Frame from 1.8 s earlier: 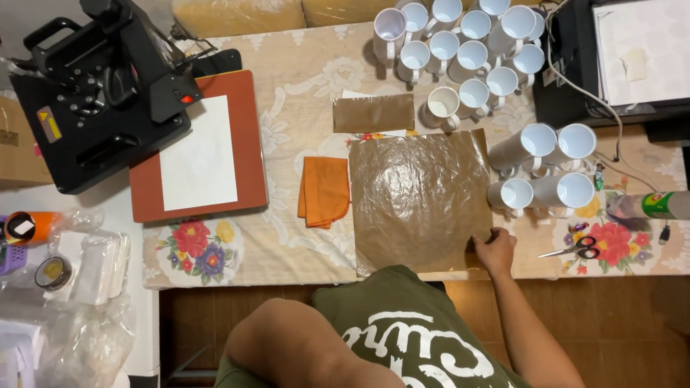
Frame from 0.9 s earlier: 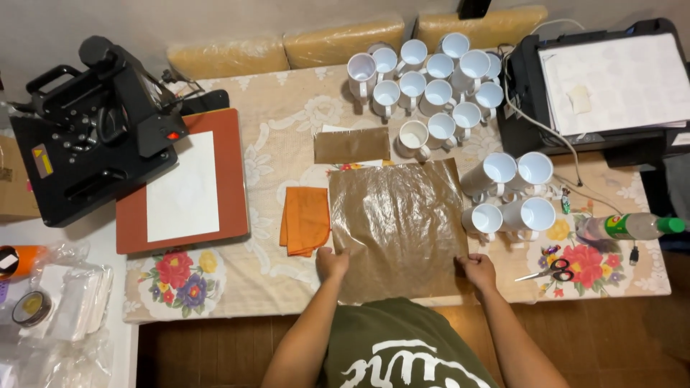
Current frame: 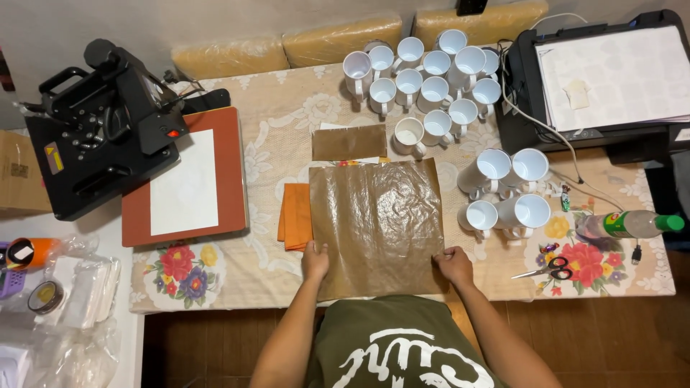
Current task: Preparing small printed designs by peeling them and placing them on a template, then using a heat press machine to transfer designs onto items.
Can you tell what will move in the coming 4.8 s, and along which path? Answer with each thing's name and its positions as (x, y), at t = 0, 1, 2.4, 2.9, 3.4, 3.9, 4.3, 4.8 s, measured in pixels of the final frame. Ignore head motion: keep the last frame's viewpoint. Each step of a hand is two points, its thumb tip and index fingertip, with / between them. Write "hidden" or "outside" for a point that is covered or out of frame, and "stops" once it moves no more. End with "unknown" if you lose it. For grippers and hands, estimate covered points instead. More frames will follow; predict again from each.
large brown Teflon sheet: (377, 228) (386, 226) (399, 223) (399, 223) (399, 223) (394, 225) (390, 224) (395, 220)
folded orange cloth: (296, 216) (296, 216) (285, 250) (276, 256) (264, 257) stops
left hand: (324, 243)/(318, 241) (334, 248)/(324, 238) (279, 261)/(263, 255) (256, 266)/(253, 263) (299, 253)/(290, 243) (334, 240)/(327, 239) (345, 233)/(340, 234) (405, 211)/(402, 214)
right hand: (434, 257)/(444, 254) (440, 246)/(456, 243) (361, 270)/(361, 255) (332, 292)/(327, 276) (329, 287)/(324, 274) (437, 257)/(454, 250) (436, 247)/(454, 241) (507, 238)/(491, 220)

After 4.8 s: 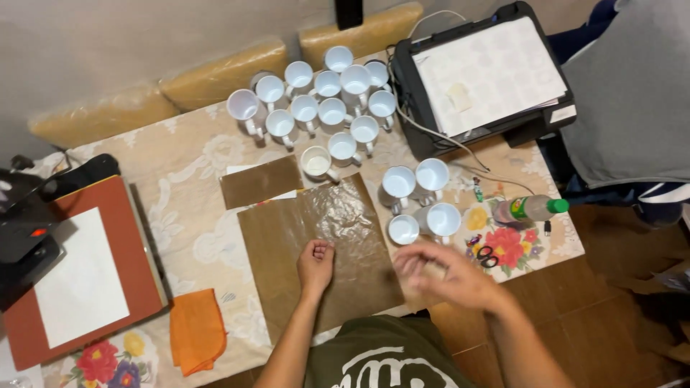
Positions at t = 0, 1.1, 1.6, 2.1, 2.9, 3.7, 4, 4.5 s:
small white paper pieces: (459, 97) (456, 91) (394, 205) (362, 237) (252, 231) (259, 230) stops
white cable: (437, 135) (437, 135) (437, 135) (437, 135) (437, 135) (437, 135) (441, 139) (450, 147)
left hand: (331, 244)/(329, 248) (354, 258)/(351, 259) (361, 245)/(360, 240) (358, 239)/(355, 233) (249, 228)/(252, 229) (269, 212)/(257, 204) (357, 165)/(353, 159) (442, 132)/(425, 113)
right hand: (409, 281)/(394, 261) (452, 99)/(459, 94) (394, 215)/(391, 203) (376, 248)/(371, 226) (356, 313)/(360, 297) (451, 154)/(460, 149) (469, 119)/(471, 123) (482, 121)/(479, 128)

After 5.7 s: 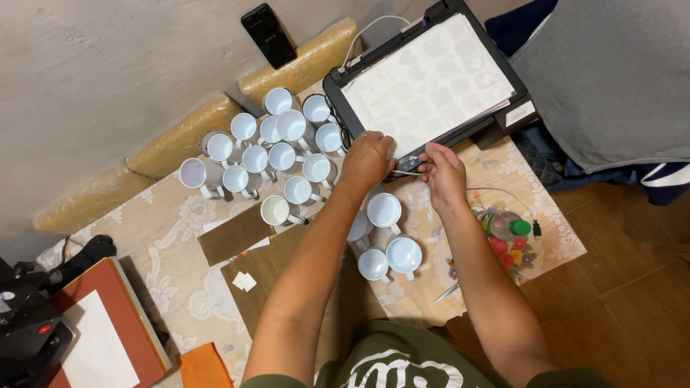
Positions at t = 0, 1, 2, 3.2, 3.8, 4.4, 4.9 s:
white transfer sheet with faint grey designs: (428, 86) (428, 86) (430, 95) (284, 283) (300, 294) (328, 293) (326, 303)
left hand: (392, 161)/(390, 144) (385, 156)/(391, 142) (396, 177)/(394, 171) (241, 318)/(235, 304) (270, 319)/(258, 302) (307, 325)/(297, 312) (288, 322)/(278, 314)
right hand: (428, 147)/(428, 145) (406, 169)/(404, 165) (424, 137)/(425, 129) (343, 281)/(341, 280) (331, 278)/(334, 274) (358, 295)/(365, 275) (345, 301)/(347, 282)

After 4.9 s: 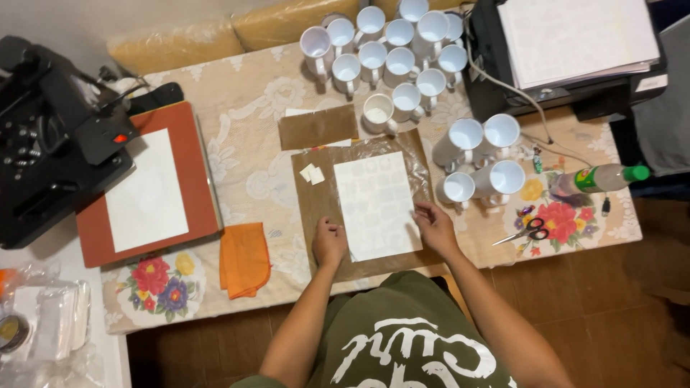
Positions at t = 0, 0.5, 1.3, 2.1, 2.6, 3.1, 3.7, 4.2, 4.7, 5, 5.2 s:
white transfer sheet with yellow stripe: (579, 39) (579, 39) (579, 39) (579, 22) (575, 30) (595, 19) (512, 112) (410, 196) (350, 219) (344, 245) (351, 243)
left hand: (341, 228)/(329, 219) (423, 148)/(418, 137) (509, 93)/(511, 78) (526, 64)/(512, 50) (542, 74)/(526, 48) (537, 67)/(522, 38) (441, 148)/(437, 136) (356, 210)/(357, 207) (310, 237)/(307, 233) (310, 250)/(297, 234) (322, 258)/(306, 241)
right hand: (414, 216)/(418, 201) (477, 197)/(476, 188) (523, 179)/(521, 174) (617, 121)/(613, 110) (641, 58)/(658, 56) (670, 8)/(670, 6) (628, 101)/(623, 95) (466, 168)/(464, 159) (407, 238)/(408, 223) (378, 252)/(385, 237) (384, 248)/(391, 236)

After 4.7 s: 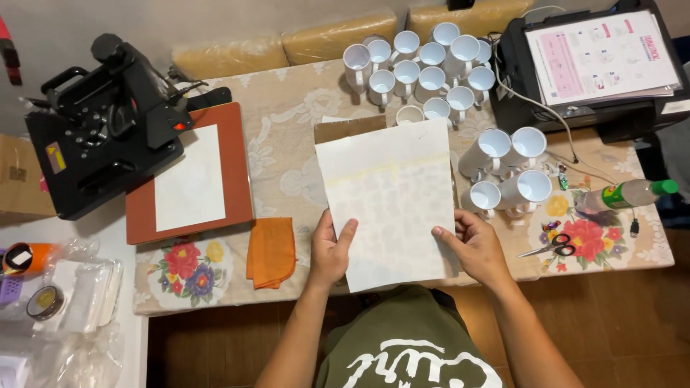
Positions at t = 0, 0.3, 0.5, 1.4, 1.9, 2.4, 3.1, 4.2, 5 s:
white transfer sheet with yellow stripe: (388, 205) (374, 240) (379, 243) (395, 217) (397, 209) stops
purple and orange candy wrapper: (551, 225) (551, 225) (551, 225) (551, 225) (541, 232) (547, 241) (386, 235) (391, 221) (379, 213)
left hand: (353, 213)/(350, 210) (343, 240)/(329, 225) (350, 253)/(335, 237) (364, 230)/(356, 214) (376, 226)/(361, 211) (423, 226)/(418, 215) (378, 238)/(380, 235) (365, 209)/(367, 210) (356, 198)/(357, 199)
right hand: (440, 230)/(441, 217) (406, 251)/(413, 238) (410, 251)/(417, 240) (494, 255)/(495, 252) (537, 238)/(543, 224) (541, 243)/(545, 235) (385, 243)/(388, 232) (398, 222)/(396, 212) (403, 216)/(396, 211)

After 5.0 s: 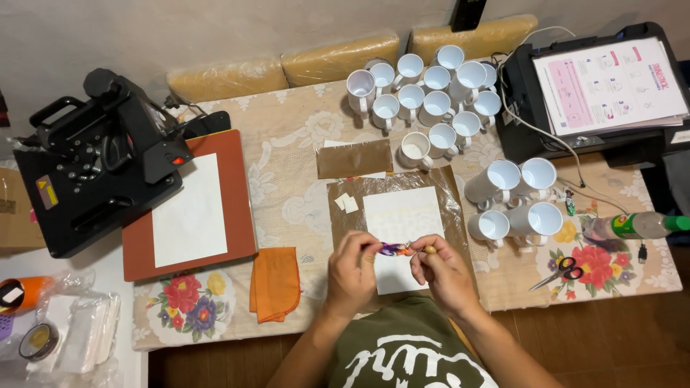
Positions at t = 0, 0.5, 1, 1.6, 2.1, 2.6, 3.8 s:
purple and orange candy wrapper: (395, 249) (399, 254) (407, 249) (498, 210) (572, 179) (572, 179) hidden
left hand: (375, 244)/(376, 245) (383, 247)/(383, 246) (395, 246)/(394, 244) (462, 269)/(462, 264) (455, 253)/(452, 253) (457, 250)/(452, 246) (261, 297)/(259, 301)

